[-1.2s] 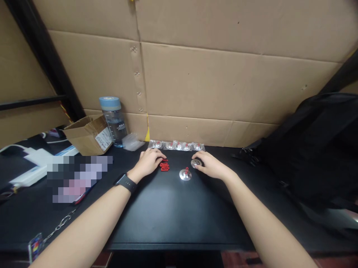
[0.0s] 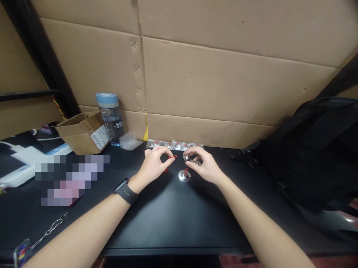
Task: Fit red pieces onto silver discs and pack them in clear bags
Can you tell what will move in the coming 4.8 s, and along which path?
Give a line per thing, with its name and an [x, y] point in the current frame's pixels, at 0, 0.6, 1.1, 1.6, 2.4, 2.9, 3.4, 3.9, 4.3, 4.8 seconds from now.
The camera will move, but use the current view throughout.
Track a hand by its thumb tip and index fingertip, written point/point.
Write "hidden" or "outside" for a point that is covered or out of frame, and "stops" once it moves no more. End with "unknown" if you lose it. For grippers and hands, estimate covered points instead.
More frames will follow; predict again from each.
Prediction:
silver disc with red loop: [184, 176] [184, 176] [184, 176] [184, 176] [183, 176] [182, 162] [181, 164] [193, 156] [200, 150] [204, 149]
silver disc: [187, 157] [179, 158] [182, 160] [183, 158] [176, 164] [179, 162] [179, 165] [191, 156] [197, 150] [202, 148]
red loop piece: [174, 157] [178, 158] [182, 162] [179, 163] [175, 165] [176, 162] [176, 164] [189, 157] [193, 151] [199, 149]
small clear plastic bag: hidden hidden hidden hidden hidden hidden hidden hidden [133, 143] [169, 147]
left hand: [174, 157]/[173, 159] [178, 159]/[180, 159] [179, 160]/[180, 160] [181, 163]/[183, 156] [177, 164]/[180, 164] [178, 162]/[178, 164] [179, 163]/[178, 165] [149, 155]/[144, 154] [141, 155]/[139, 153] [172, 158]/[175, 154]
right hand: [188, 162]/[186, 155] [179, 168]/[181, 157] [185, 159]/[182, 167] [184, 163]/[183, 168] [186, 175]/[185, 174] [185, 162]/[184, 164] [181, 166]/[178, 157] [189, 163]/[191, 151] [194, 157]/[196, 147] [199, 154]/[200, 143]

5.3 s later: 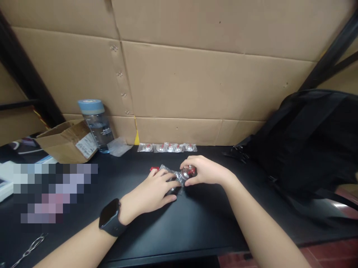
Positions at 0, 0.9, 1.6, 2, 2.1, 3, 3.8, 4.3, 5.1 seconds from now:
silver disc with red loop: [189, 173] [184, 178] [176, 173] [177, 172] [178, 172] [174, 171] [154, 147] [150, 147] [150, 147]
silver disc: [187, 173] [183, 180] hidden hidden hidden hidden hidden hidden hidden
small clear plastic bag: [172, 177] [175, 173] [176, 180] [177, 175] [177, 172] [173, 171] [152, 146] stops
left hand: [176, 196]/[183, 187] [174, 194]/[187, 189] [175, 180]/[171, 191] [172, 179]/[174, 176] [172, 174]/[169, 177] [168, 171]/[170, 172] [150, 148]/[147, 148] [149, 149]/[149, 149] [153, 171]/[154, 170]
right hand: [186, 186]/[182, 172] [190, 188]/[185, 179] [179, 169]/[179, 168] [184, 178]/[183, 176] [184, 176]/[185, 176] [177, 169]/[178, 175] [186, 158]/[186, 156] [188, 170]/[184, 159] [187, 166]/[184, 153]

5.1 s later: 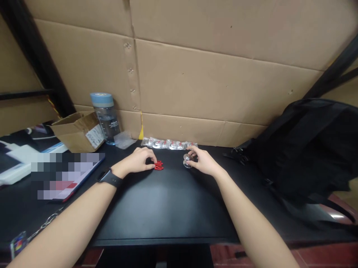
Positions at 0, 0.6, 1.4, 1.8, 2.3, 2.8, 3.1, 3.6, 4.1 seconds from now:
silver disc: [187, 159] [177, 156] [172, 156] [173, 155] [171, 158] [171, 159] [170, 157] [171, 157] [172, 159]
red loop piece: [157, 165] [166, 157] [171, 156] [173, 158] [171, 161] [170, 161] [170, 158] [172, 158] [172, 160]
left hand: [155, 165]/[156, 164] [162, 159]/[162, 160] [169, 157]/[170, 159] [167, 158]/[170, 159] [168, 160]/[171, 159] [168, 160]/[169, 161] [169, 158]/[170, 159] stops
right hand: [187, 163]/[185, 151] [176, 163]/[178, 150] [171, 166]/[177, 152] [173, 167]/[178, 153] [171, 166]/[175, 156] [172, 161]/[175, 160] [170, 165]/[174, 159] [171, 168]/[174, 158] [173, 160]/[173, 159]

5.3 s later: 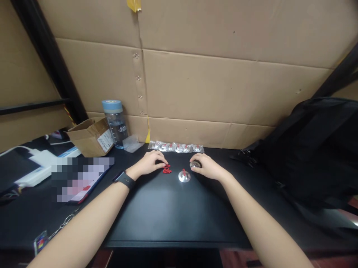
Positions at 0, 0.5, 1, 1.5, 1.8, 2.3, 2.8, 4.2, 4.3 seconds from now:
silver disc: [195, 165] [195, 165] [194, 163] [193, 163] [194, 164] [194, 163] [187, 158] [180, 160] [180, 161]
red loop piece: hidden hidden hidden hidden hidden [166, 171] [173, 159] [179, 162] [180, 164]
left hand: [167, 164]/[168, 164] [167, 165]/[167, 167] [168, 165]/[168, 169] [170, 166]/[169, 169] [169, 165]/[168, 169] [168, 167]/[166, 171] [171, 161]/[173, 160] [178, 162]/[178, 164] [179, 163]/[178, 164]
right hand: [192, 168]/[190, 164] [195, 168]/[192, 166] [194, 167]/[192, 163] [194, 167]/[192, 164] [194, 167]/[192, 163] [194, 166]/[192, 162] [188, 164]/[185, 156] [183, 161]/[180, 162] [183, 162]/[180, 163]

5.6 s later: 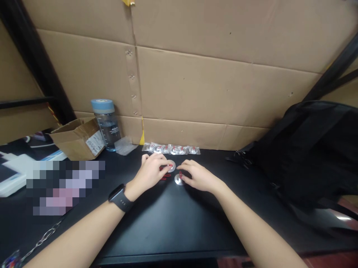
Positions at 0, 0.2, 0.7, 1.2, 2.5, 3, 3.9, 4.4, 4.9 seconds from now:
silver disc: [180, 179] [179, 182] [178, 164] [178, 164] [185, 159] [189, 157] [197, 183] [188, 179] [186, 176]
red loop piece: [181, 176] [182, 178] [181, 164] [181, 164] [189, 158] [192, 156] [198, 180] [189, 175] [186, 175]
silver disc: [171, 166] [171, 165] [174, 164] [176, 164] [184, 159] [187, 157] [195, 184] [187, 181] hidden
red loop piece: [169, 165] [169, 165] [170, 164] [170, 164] [180, 160] [183, 157] hidden hidden hidden
small clear plastic bag: hidden hidden hidden hidden [127, 144] [132, 139] [181, 176] stops
left hand: [171, 166]/[173, 167] [170, 163]/[171, 165] [173, 163]/[172, 166] [176, 165]/[174, 167] [136, 155]/[134, 151] [128, 143]/[131, 133] [182, 197]/[191, 190] [180, 199]/[191, 194] [179, 198]/[191, 193]
right hand: [182, 177]/[176, 171] [184, 180]/[179, 182] [183, 165]/[182, 167] [180, 166]/[179, 164] [184, 167]/[183, 154] [187, 164]/[185, 152] [199, 194]/[194, 187] [190, 189]/[187, 179] [186, 183]/[184, 170]

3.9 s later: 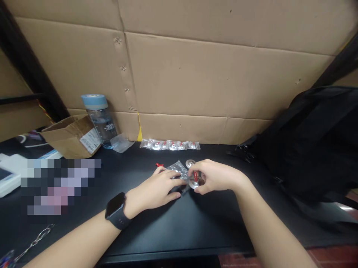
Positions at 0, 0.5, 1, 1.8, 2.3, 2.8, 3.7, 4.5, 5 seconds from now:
silver disc: [195, 179] [187, 175] [184, 172] [178, 171] [180, 170] [177, 167] [189, 144] stops
red loop piece: [196, 176] [188, 171] [185, 171] [180, 170] [180, 169] [181, 169] hidden hidden hidden
silver disc: [194, 180] [186, 177] hidden hidden hidden hidden hidden hidden hidden
small clear plastic bag: [178, 173] [177, 172] [178, 172] [177, 178] [179, 171] [177, 167] [189, 144] stops
silver disc: [190, 164] [190, 164] [190, 164] [190, 164] [190, 164] [190, 164] [190, 164] [189, 164] [181, 158]
left hand: [180, 194]/[189, 186] [178, 196]/[189, 190] [177, 195]/[189, 189] [173, 179]/[175, 175] [175, 173]/[176, 169] [171, 167]/[173, 166] [158, 159]/[160, 157] [161, 165]/[160, 167] [161, 162]/[162, 163]
right hand: [198, 190]/[193, 183] [189, 185]/[185, 175] [185, 179]/[182, 166] [186, 177]/[182, 174] [187, 169]/[180, 167] [181, 167]/[178, 162] [196, 141]/[198, 137] [189, 170]/[185, 162] [183, 166]/[180, 155]

